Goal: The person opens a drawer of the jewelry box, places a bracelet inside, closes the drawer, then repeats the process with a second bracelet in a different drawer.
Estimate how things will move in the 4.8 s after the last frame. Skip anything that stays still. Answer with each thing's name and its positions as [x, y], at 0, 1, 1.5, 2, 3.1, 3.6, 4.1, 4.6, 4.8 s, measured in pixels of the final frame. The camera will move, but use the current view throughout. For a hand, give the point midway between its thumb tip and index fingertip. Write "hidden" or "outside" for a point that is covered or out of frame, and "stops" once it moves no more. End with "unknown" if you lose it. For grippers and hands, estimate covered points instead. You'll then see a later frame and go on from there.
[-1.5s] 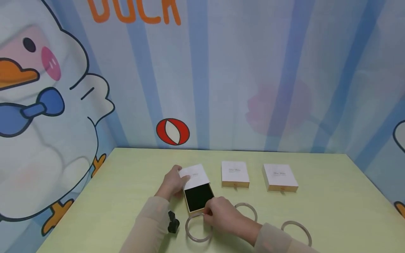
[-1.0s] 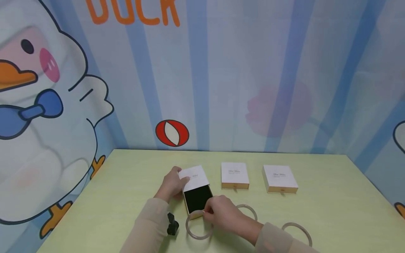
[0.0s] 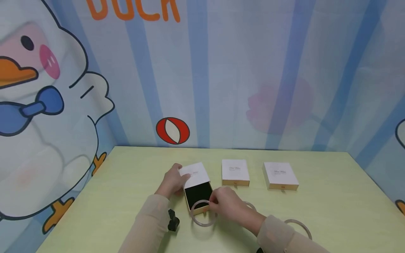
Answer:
pale pink bangle bracelet: [204, 213] [206, 207] [207, 205] [207, 203] [208, 200] [208, 198] [206, 197] stops
right hand: [209, 199] [212, 196] [213, 194] [213, 193] [213, 190] [213, 188] [212, 187] stops

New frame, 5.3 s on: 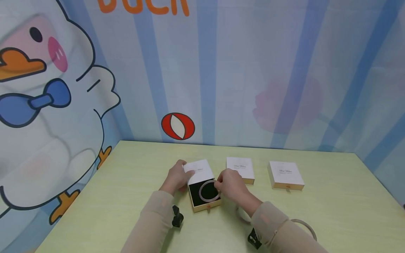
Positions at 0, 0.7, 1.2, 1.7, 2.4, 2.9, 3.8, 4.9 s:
right hand: [215, 182] [215, 180] [215, 181] [214, 180] [212, 182] [212, 185] [212, 187] [208, 188]

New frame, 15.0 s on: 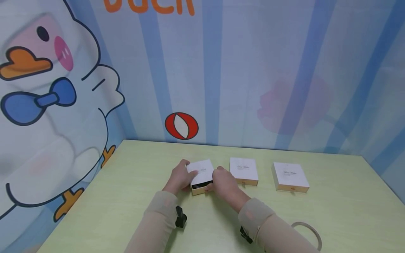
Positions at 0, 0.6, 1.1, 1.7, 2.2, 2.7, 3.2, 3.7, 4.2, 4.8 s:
left hand: [194, 165] [193, 165] [194, 165] [194, 165] [194, 165] [192, 164] [200, 177] [206, 178] [200, 177] [195, 172]
right hand: [209, 182] [208, 181] [208, 180] [207, 178] [209, 178] [209, 180] [214, 177] [214, 174] [212, 175] [209, 175]

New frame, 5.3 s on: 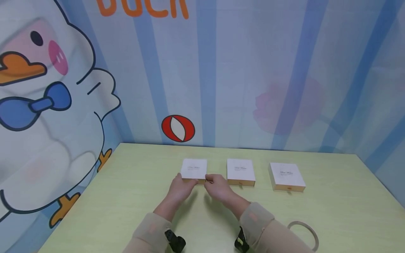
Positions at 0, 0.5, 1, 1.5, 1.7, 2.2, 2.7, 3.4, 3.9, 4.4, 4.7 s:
left hand: [190, 172] [190, 171] [188, 170] [189, 170] [190, 169] [190, 168] [195, 169] [204, 169] [210, 169] [214, 170] [217, 171]
right hand: [205, 175] [203, 174] [202, 173] [202, 173] [203, 173] [206, 173] [210, 171] [216, 171] [222, 170] [227, 168] [231, 167]

